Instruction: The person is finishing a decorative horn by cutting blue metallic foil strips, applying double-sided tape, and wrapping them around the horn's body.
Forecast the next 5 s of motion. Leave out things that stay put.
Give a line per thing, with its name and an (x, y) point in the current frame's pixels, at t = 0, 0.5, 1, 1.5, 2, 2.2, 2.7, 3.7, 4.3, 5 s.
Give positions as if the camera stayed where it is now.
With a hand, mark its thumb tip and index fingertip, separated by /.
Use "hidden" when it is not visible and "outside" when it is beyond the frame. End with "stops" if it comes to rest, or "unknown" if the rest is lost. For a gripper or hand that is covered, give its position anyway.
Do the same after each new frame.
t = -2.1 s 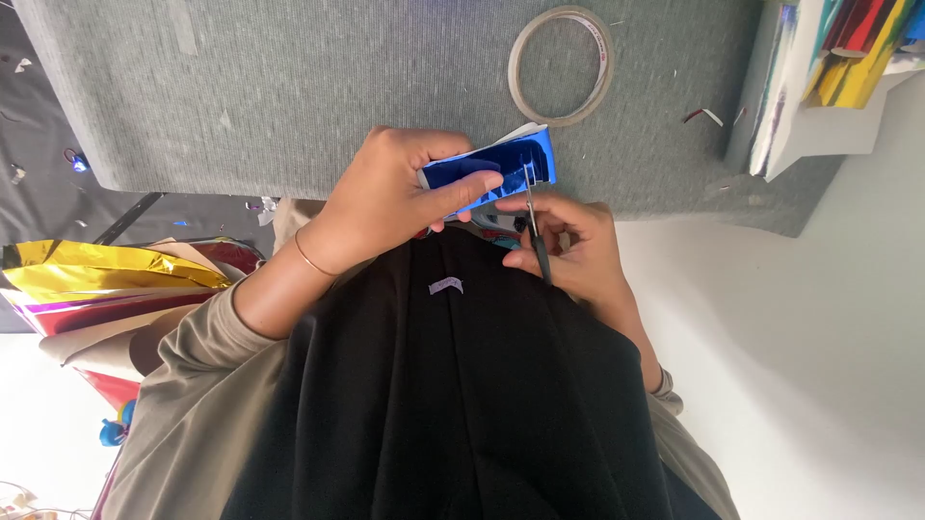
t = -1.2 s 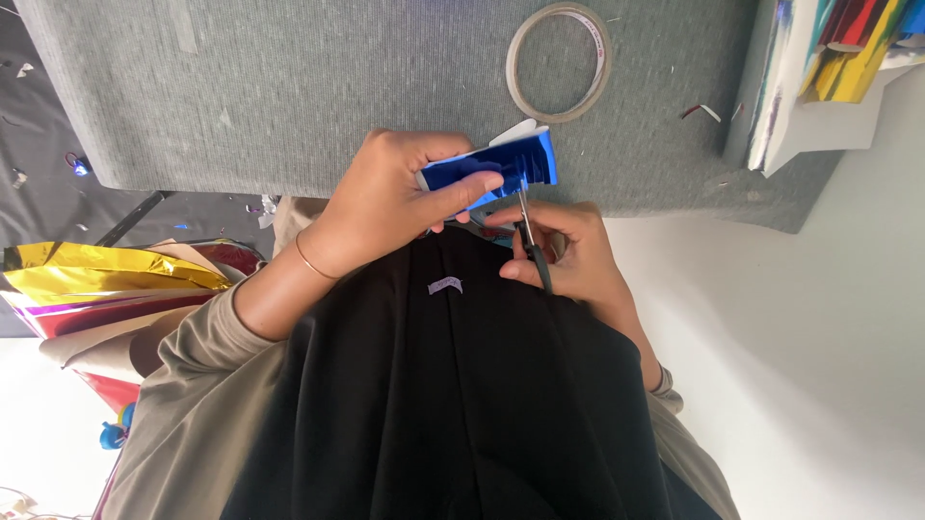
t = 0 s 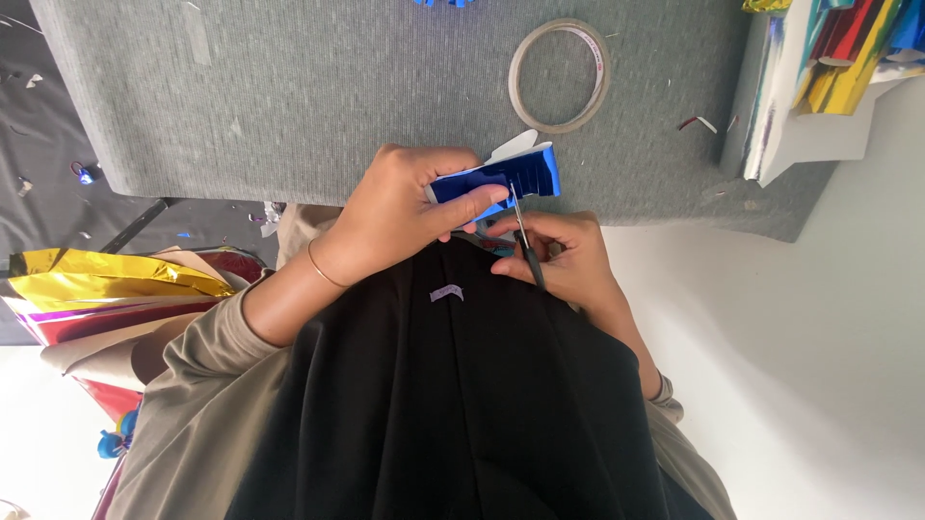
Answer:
blue metallic foil strip: (499, 176) (501, 186) (508, 180) (510, 176) (515, 184) (508, 162) (520, 182) (525, 177) (534, 164) (542, 171)
left hand: (493, 193)/(482, 206) (505, 208)/(507, 156) (491, 204)/(479, 207) (487, 199)/(476, 205) (487, 205)/(480, 208) (486, 189)/(477, 195) (495, 203)/(486, 205) (507, 204)/(505, 196) (487, 186)/(483, 195) (500, 193)/(493, 205)
right hand: (489, 269)/(493, 234) (487, 255)/(498, 223) (492, 264)/(500, 218) (489, 261)/(491, 219) (487, 263)/(493, 225) (489, 279)/(491, 232) (484, 263)/(492, 222) (483, 258)/(492, 222) (488, 263)/(496, 224) (491, 246)/(500, 218)

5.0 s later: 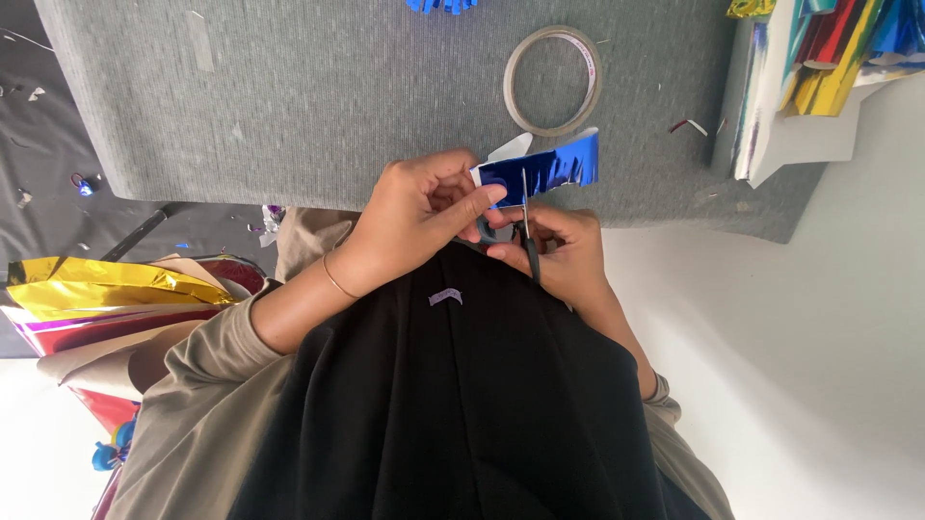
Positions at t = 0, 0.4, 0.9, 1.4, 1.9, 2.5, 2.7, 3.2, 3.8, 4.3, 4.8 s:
blue metallic foil strip: (539, 170) (537, 161) (536, 164) (527, 147) (530, 160) (527, 156) (531, 166) (525, 153) (520, 153) (521, 151) (532, 162)
left hand: (498, 193)/(491, 204) (495, 184)/(489, 196) (495, 189)/(488, 201) (485, 179)/(481, 191) (491, 188)/(487, 200) (488, 190)/(483, 201) (491, 194)/(484, 205) (486, 180)/(482, 189) (491, 181)/(487, 185) (490, 180)/(490, 169) (488, 186)/(484, 193)
right hand: (490, 247)/(499, 219) (484, 265)/(491, 224) (481, 263)/(495, 221) (479, 279)/(487, 238) (485, 268)/(496, 224) (484, 260)/(493, 231) (481, 266)/(493, 224) (479, 277)/(486, 232) (480, 255)/(488, 226) (482, 247)/(489, 228) (482, 245)/(490, 222)

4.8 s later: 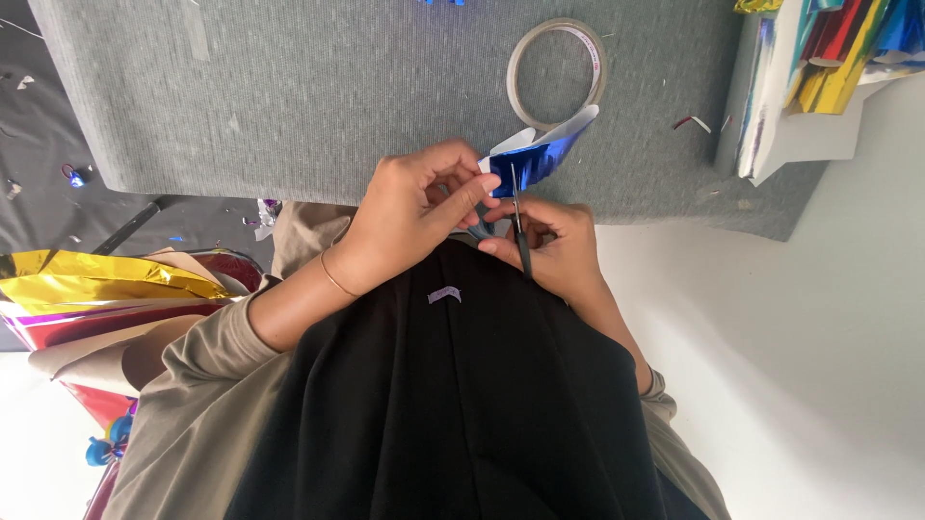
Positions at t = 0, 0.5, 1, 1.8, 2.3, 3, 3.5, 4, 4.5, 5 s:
blue metallic foil strip: (536, 159) (522, 140) (530, 160) (525, 148) (525, 154) (517, 140) (518, 140) (497, 142) (509, 124) (556, 138)
black-handled scissors: (517, 224) (512, 234) (515, 229) (513, 230) (514, 227) (513, 236) (514, 234) (544, 232) (632, 171) (645, 160)
left hand: (491, 182)/(487, 190) (484, 169)/(480, 180) (490, 185)/(487, 196) (487, 175)/(481, 189) (491, 183)/(484, 167) (486, 166)/(486, 163) (481, 165)/(484, 171) (475, 132)/(453, 144) (499, 94)/(501, 94) (552, 121)/(534, 109)
right hand: (483, 241)/(491, 219) (476, 268)/(484, 225) (479, 256)/(490, 217) (480, 251)/(487, 226) (479, 247)/(489, 224) (478, 264)/(481, 228) (479, 256)/(485, 230) (514, 265)/(541, 213) (619, 212)/(632, 163) (636, 187)/(643, 128)

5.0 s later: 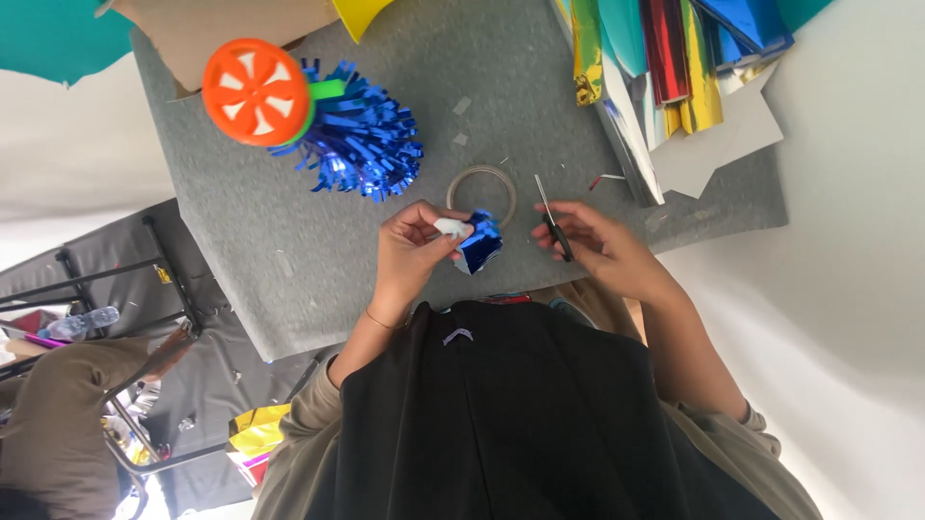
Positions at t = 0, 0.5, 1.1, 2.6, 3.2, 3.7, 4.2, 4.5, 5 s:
blue metallic foil strip: (477, 240) (480, 239) (475, 246) (485, 245) (482, 247) (470, 289) (481, 295) (480, 297) (469, 297)
black-handled scissors: (554, 225) (566, 235) (512, 259) (576, 217) (544, 297) (500, 310) (503, 316) (518, 305) (506, 313)
left hand: (468, 232)/(454, 230) (477, 234)/(453, 229) (477, 241)/(469, 228) (478, 257)/(462, 246) (476, 250)/(473, 250) (463, 294)/(465, 292) (476, 301)/(479, 300) (471, 298)/(475, 301) (461, 301)/(469, 301)
right hand: (557, 247)/(541, 206) (531, 242)/(536, 237) (482, 229)/(472, 223) (590, 196)/(547, 220) (530, 287)/(528, 226) (494, 302)/(476, 279) (500, 315)/(478, 276) (508, 295)/(491, 274) (501, 312)/(480, 289)

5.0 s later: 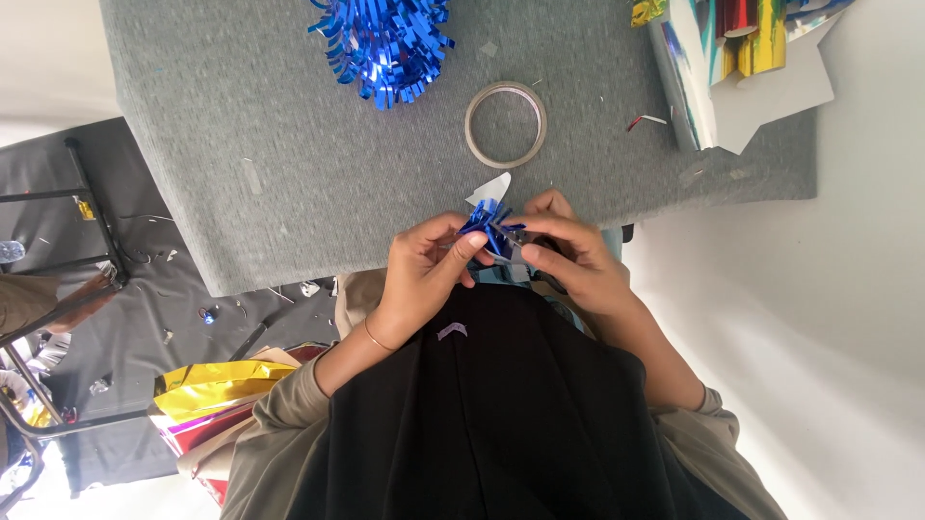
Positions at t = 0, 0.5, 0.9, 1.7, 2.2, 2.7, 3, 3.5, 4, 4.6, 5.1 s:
blue metallic foil strip: (490, 231) (485, 231) (489, 225) (477, 214) (475, 211) (479, 214) (479, 214) (474, 201) (476, 201) (478, 205) (481, 210)
black-handled scissors: (532, 254) (540, 261) (531, 256) (526, 237) (546, 240) (537, 235) (533, 253) (529, 245) (525, 249) (535, 254) (543, 231)
left hand: (482, 233)/(489, 236) (469, 237)/(480, 219) (478, 235)/(482, 227) (498, 252)/(482, 215) (470, 230)/(467, 234) (474, 230)/(473, 231) (473, 230)/(472, 233) (485, 231)/(476, 234) (482, 225)/(480, 227) (474, 227)/(476, 230) (484, 232)/(478, 233)
right hand: (526, 252)/(505, 223) (526, 267)/(508, 195) (526, 258)/(496, 196) (508, 237)/(495, 204) (539, 241)/(537, 167) (520, 229)/(512, 198) (523, 260)/(509, 188) (513, 233)/(503, 210) (518, 245)/(501, 215) (526, 259)/(518, 183) (525, 227)/(518, 197)

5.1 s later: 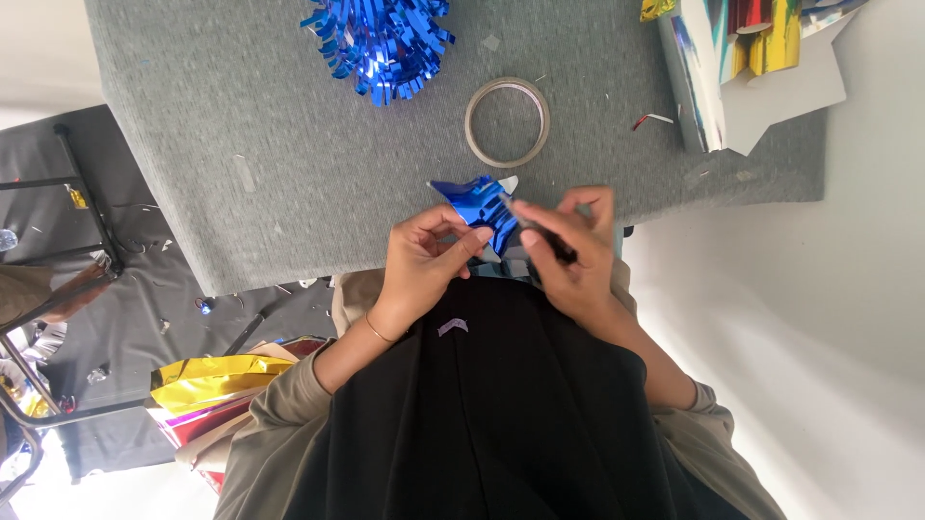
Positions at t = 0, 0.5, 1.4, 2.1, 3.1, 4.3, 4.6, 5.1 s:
blue metallic foil strip: (481, 211) (489, 207) (486, 206) (482, 200) (470, 187) (467, 189) (471, 194) (477, 188)
black-handled scissors: (545, 235) (527, 251) (531, 246) (522, 254) (526, 255) (528, 251) (553, 243) (546, 255)
left hand: (484, 234)/(478, 234) (480, 228)/(482, 215) (493, 232)/(486, 237) (482, 224)/(479, 231) (495, 232)/(492, 236) (500, 236)/(495, 240) (501, 236)/(496, 241) (486, 218)/(481, 204)
right hand: (526, 231)/(520, 200) (521, 248)/(504, 217) (511, 246)/(505, 213) (518, 256)/(503, 220) (523, 250)/(512, 220) (518, 250)/(508, 217) (547, 242)/(532, 179) (536, 245)/(518, 216)

